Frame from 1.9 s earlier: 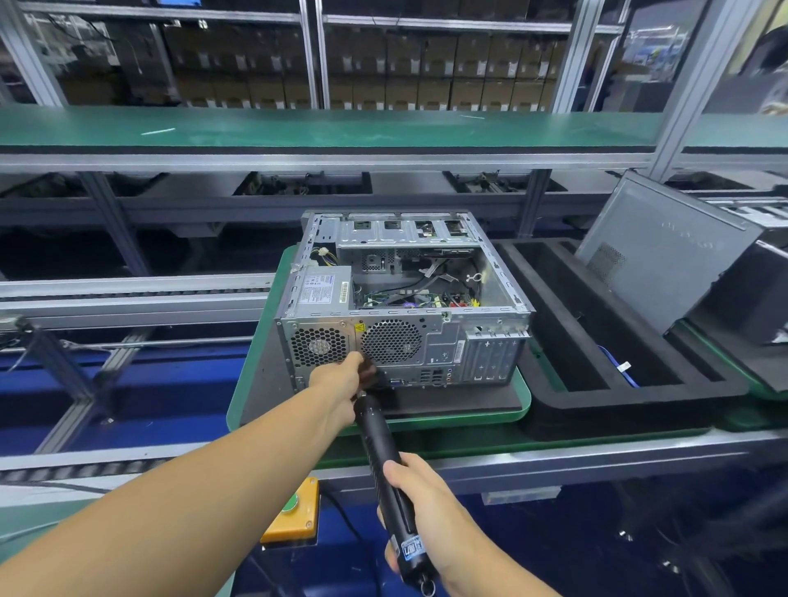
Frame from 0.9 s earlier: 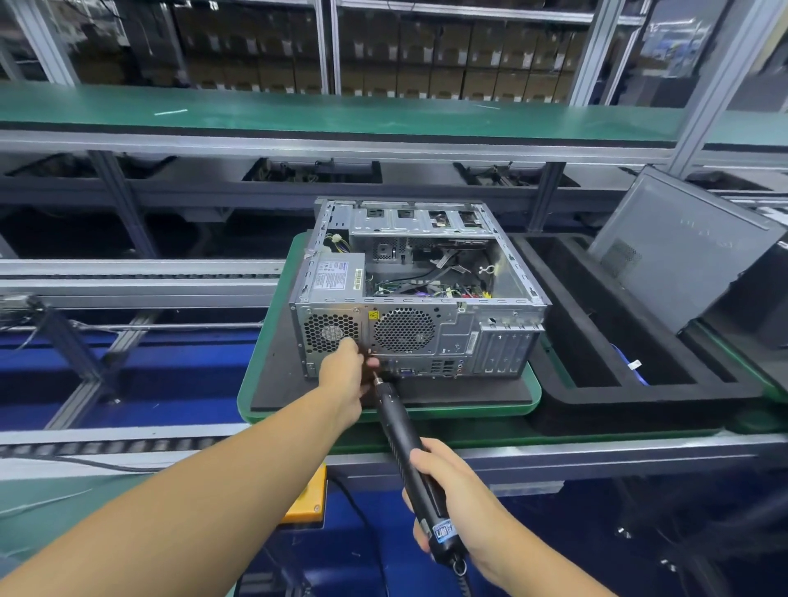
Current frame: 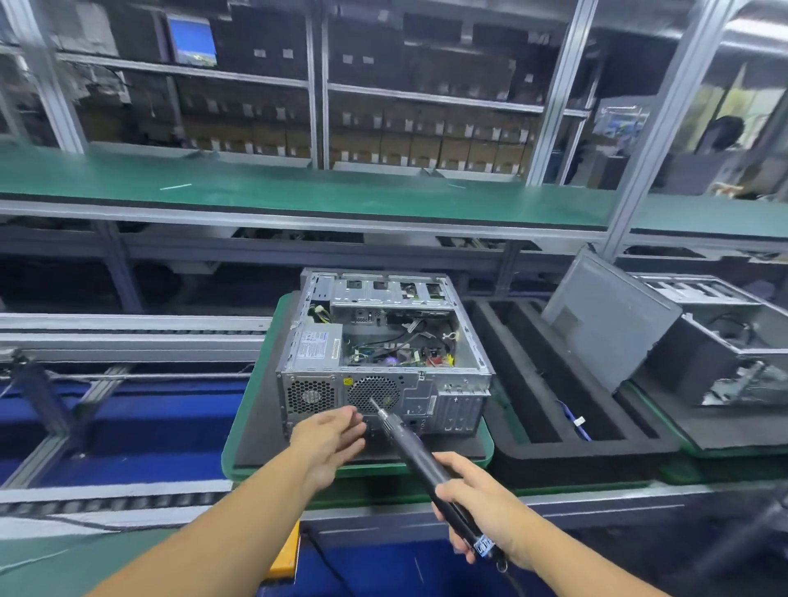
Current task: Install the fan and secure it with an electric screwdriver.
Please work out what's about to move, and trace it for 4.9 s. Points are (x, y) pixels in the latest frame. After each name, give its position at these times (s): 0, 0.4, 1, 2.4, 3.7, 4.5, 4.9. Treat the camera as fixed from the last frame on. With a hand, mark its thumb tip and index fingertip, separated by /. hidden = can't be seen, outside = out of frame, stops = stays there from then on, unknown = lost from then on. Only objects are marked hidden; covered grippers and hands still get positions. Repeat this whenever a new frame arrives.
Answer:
black electric screwdriver: (431, 475) (458, 471) (450, 478) (361, 481) (350, 468) (373, 476) (377, 475)
left hand: (353, 414)/(360, 415) (377, 406)/(385, 410) (370, 406)/(378, 407) (348, 436)/(368, 422) (331, 418)/(350, 405) (314, 392)/(327, 395) (322, 386)/(331, 393)
right hand: (440, 494)/(424, 460) (467, 486)/(446, 453) (453, 489)/(426, 466) (408, 545)/(371, 475) (373, 479)/(370, 481) (388, 528)/(362, 479) (391, 528)/(365, 474)

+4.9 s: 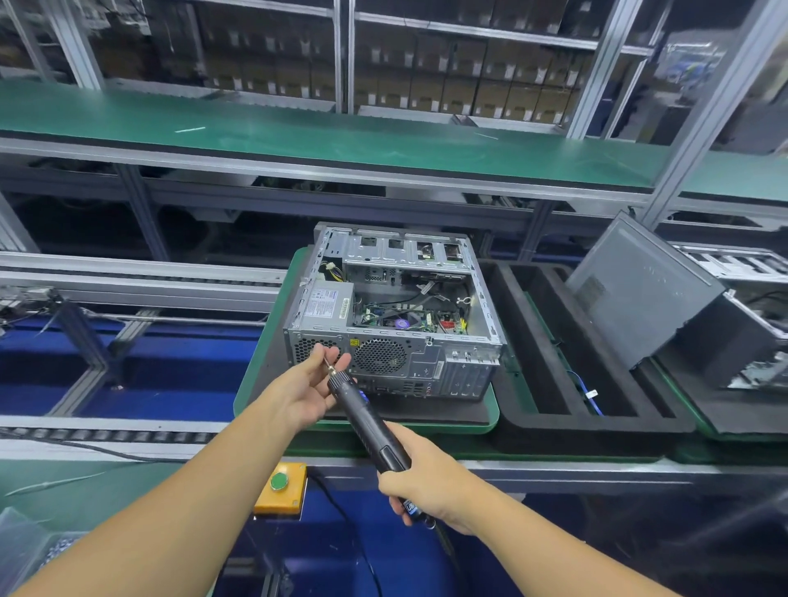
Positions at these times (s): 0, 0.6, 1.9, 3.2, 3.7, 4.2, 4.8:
black electric screwdriver: (376, 437) (385, 436) (387, 427) (381, 432) (380, 431) (364, 429) (349, 425)
left hand: (327, 346)/(337, 353) (341, 340)/(348, 345) (356, 339)/(365, 319) (353, 343)/(364, 320) stops
right hand: (385, 488)/(364, 434) (390, 486)/(376, 417) (381, 456)/(373, 438) (373, 457)/(366, 442) (372, 454)/(365, 438) (347, 439)/(346, 443) (334, 420)/(333, 427)

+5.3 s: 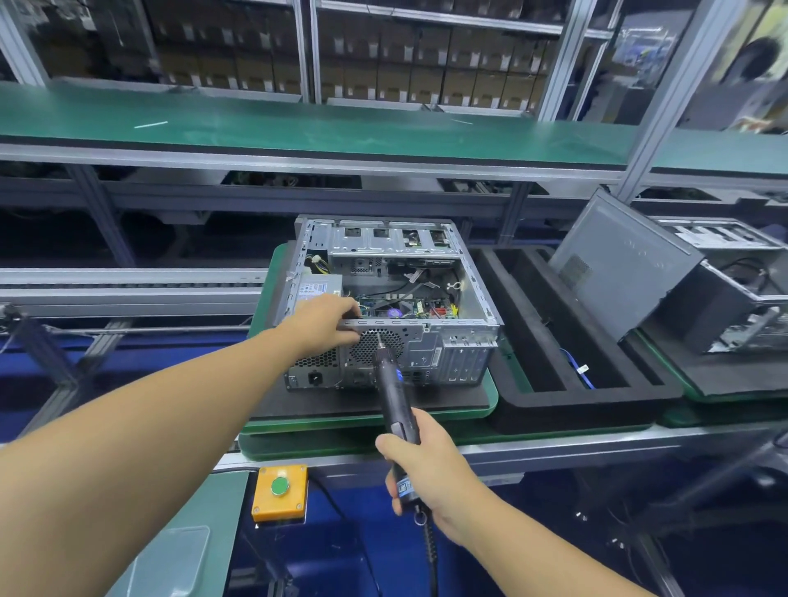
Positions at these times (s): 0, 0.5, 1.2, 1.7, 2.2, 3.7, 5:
black electric screwdriver: (399, 421) (522, 385) (598, 347) (573, 356) (570, 357) (570, 356) (561, 377)
left hand: (362, 343)/(357, 321) (403, 332)/(405, 298) (503, 354)/(508, 358) (502, 367)/(505, 373) (502, 370)/(506, 381) (504, 381)/(505, 389) (491, 293)/(485, 282)
right hand: (382, 443)/(387, 434) (502, 407)/(515, 371) (592, 359)/(585, 347) (570, 364)/(565, 349) (570, 365)/(564, 350) (569, 366)/(563, 352) (560, 409)/(546, 376)

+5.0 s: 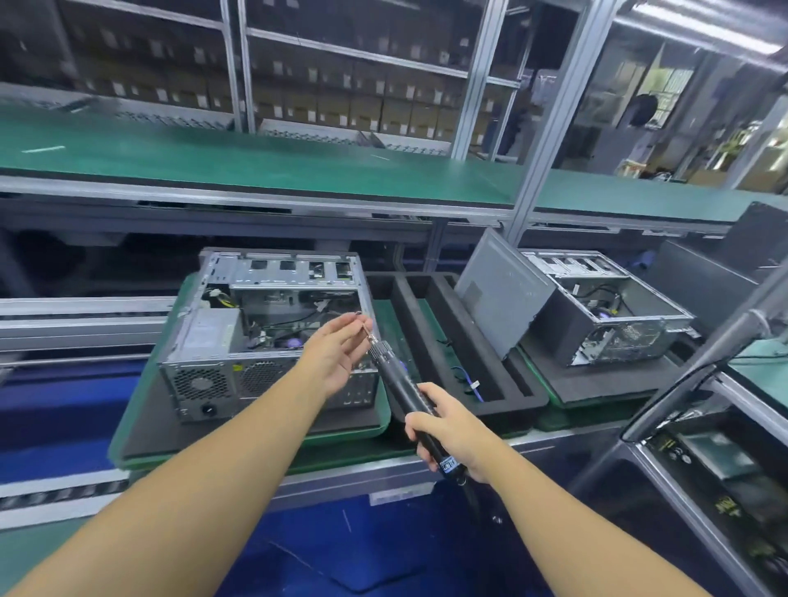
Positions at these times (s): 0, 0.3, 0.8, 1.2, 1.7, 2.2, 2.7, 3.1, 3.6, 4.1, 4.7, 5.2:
black electric screwdriver: (410, 400) (370, 440) (345, 466) (324, 477) (315, 477) (320, 490) (311, 482) (309, 483) (297, 480) (292, 477) (459, 381) (455, 356)
left hand: (359, 328)/(354, 318) (314, 355)/(310, 347) (291, 377)/(294, 366) (292, 385)/(296, 390) (285, 402)/(287, 410) (265, 377)/(262, 328) (257, 369)/(255, 349) (258, 369)/(256, 351) (259, 370)/(258, 347) (259, 368)/(259, 350) (416, 374)/(419, 375) (395, 370)/(398, 369)
right hand: (403, 428)/(401, 399) (364, 475)/(361, 438) (335, 495)/(336, 454) (311, 497)/(315, 467) (303, 492)/(304, 472) (308, 499)/(312, 481) (299, 484)/(306, 473) (294, 485)/(303, 476) (280, 477)/(288, 476) (272, 489)/(283, 487) (448, 399)/(455, 371) (449, 367)/(450, 350)

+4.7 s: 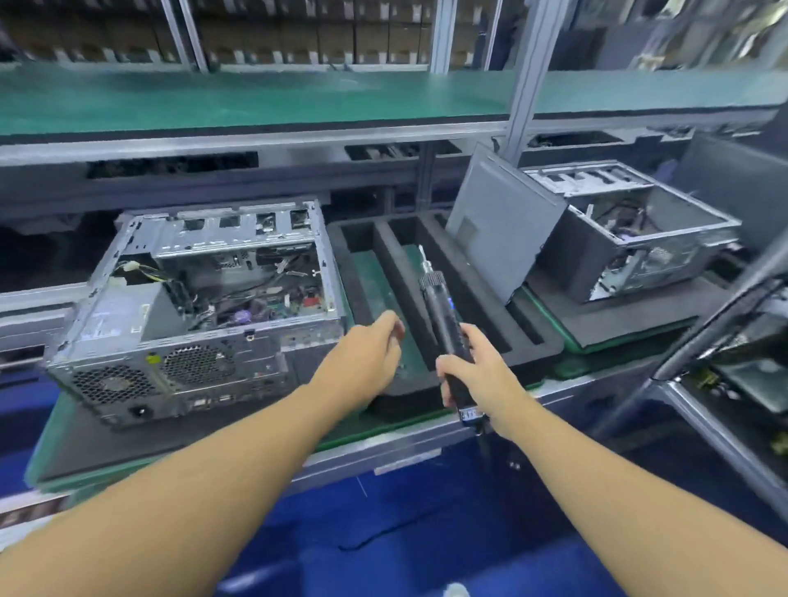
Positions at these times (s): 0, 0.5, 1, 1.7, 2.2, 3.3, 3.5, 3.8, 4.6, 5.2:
black electric screwdriver: (448, 340) (448, 307) (445, 315) (447, 314) (447, 315) (438, 325) (440, 344) (427, 360) (446, 364) (343, 442)
left hand: (391, 337)/(395, 338) (380, 331)/(384, 329) (384, 349)/(390, 354) (389, 353)/(389, 343) (385, 355)/(391, 350) (393, 344)/(400, 335) (390, 344)/(396, 340) (373, 320)/(388, 319) (354, 286)/(374, 289) (242, 339)/(265, 344)
right hand: (434, 365)/(443, 327) (441, 320)/(442, 299) (439, 324)/(431, 313) (441, 323)/(436, 315) (441, 323)/(436, 317) (430, 337)/(432, 330) (427, 358)/(430, 350) (417, 375)/(414, 360) (444, 386)/(433, 367) (330, 468)/(327, 442)

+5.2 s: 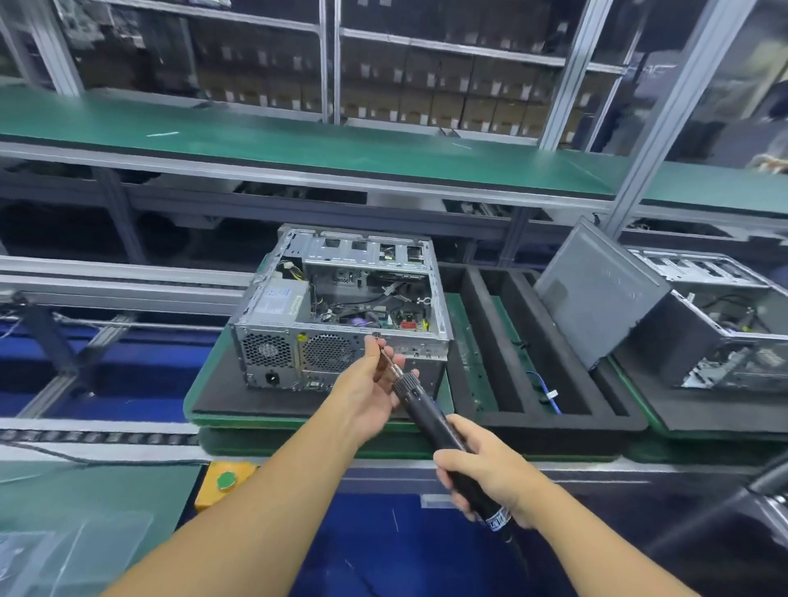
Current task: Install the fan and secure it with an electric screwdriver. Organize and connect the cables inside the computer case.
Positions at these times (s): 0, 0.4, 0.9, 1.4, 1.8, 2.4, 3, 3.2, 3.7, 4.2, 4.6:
black electric screwdriver: (445, 441) (395, 461) (352, 462) (303, 460) (304, 458) (293, 450) (373, 449) (435, 409) (507, 330) (449, 333) (442, 333)
left hand: (379, 337)/(395, 345) (356, 366)/(367, 363) (298, 311)/(310, 286) (300, 349)/(299, 332) (304, 351)/(300, 333) (305, 351)/(300, 332) (308, 355)/(311, 323) (330, 353)/(316, 329) (461, 299)/(450, 300) (440, 281)/(434, 282) (394, 294)/(395, 299)
right hand: (432, 458)/(429, 438) (379, 472)/(379, 458) (331, 477)/(344, 456) (284, 472)/(297, 448) (285, 472)/(298, 449) (274, 454)/(284, 446) (351, 469)/(367, 435) (420, 422)/(432, 391) (496, 329)/(499, 316) (445, 322)/(452, 329) (435, 328)/(439, 339)

